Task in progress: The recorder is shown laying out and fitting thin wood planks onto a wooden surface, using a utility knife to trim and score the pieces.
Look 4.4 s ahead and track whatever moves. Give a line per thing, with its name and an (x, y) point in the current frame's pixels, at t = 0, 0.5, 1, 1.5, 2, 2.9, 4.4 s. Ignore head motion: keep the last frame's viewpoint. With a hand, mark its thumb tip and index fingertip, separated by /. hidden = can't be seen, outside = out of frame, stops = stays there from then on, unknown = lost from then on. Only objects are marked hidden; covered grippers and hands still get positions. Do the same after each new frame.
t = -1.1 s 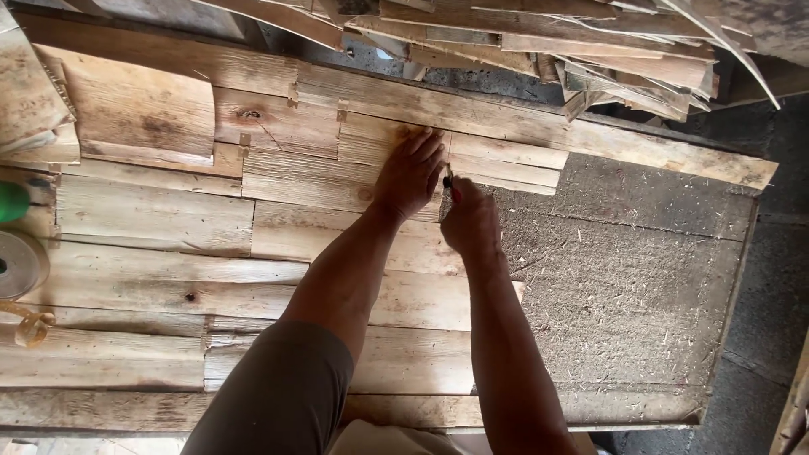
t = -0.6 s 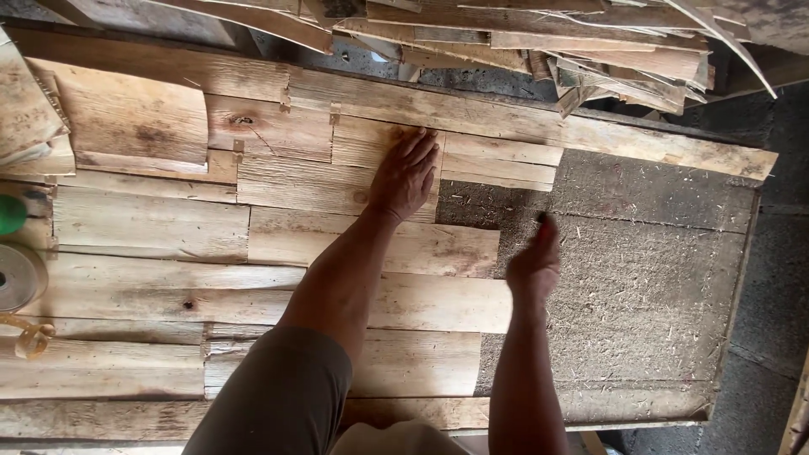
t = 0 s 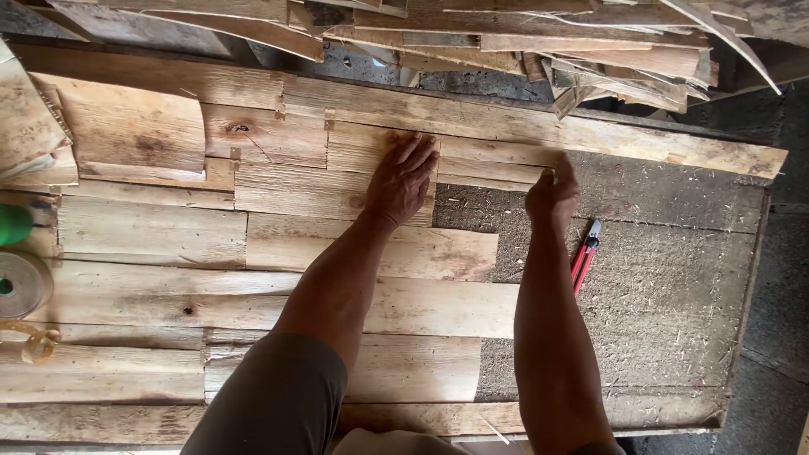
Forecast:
split pale wood veneer piece: (488, 174) (489, 171) (489, 188) (512, 247) stops
narrow pale wood veneer strip: (497, 152) (495, 145) (499, 149) (499, 149) (403, 130) (479, 119) (496, 149)
right hand: (547, 171)/(561, 149) (549, 141)/(551, 151) (549, 179)/(554, 183) (557, 181)/(582, 160) (401, 140)/(392, 115) (496, 109)/(491, 108) (562, 223)/(567, 214)

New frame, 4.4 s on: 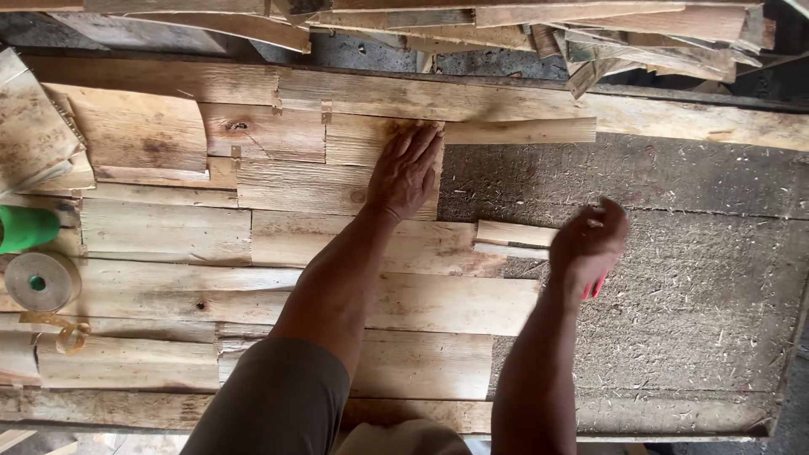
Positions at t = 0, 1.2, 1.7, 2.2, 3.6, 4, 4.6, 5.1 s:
red utility knife: (597, 281) (432, 166) (424, 156) (418, 158) (579, 171) (643, 260) stops
split pale wood veneer piece: (523, 240) (523, 240) (523, 240) (523, 240) (523, 240) (523, 240) (523, 240) (512, 256)
narrow pale wood veneer strip: (521, 131) (521, 131) (521, 131) (521, 131) (521, 131) (521, 131) (514, 177) (504, 241)
left hand: (431, 165)/(439, 130) (428, 159)/(436, 140) (422, 165)/(433, 131) (418, 156)/(431, 127) (424, 155)/(429, 128) (420, 148)/(428, 123) (421, 154)/(428, 131) (408, 152)/(427, 130)
right hand: (594, 210)/(601, 200) (457, 189)/(455, 149) (444, 196)/(455, 141) (451, 187)/(443, 141) (569, 179)/(585, 169) (613, 205)/(641, 183) (544, 178)/(536, 171) (519, 252)/(522, 221)

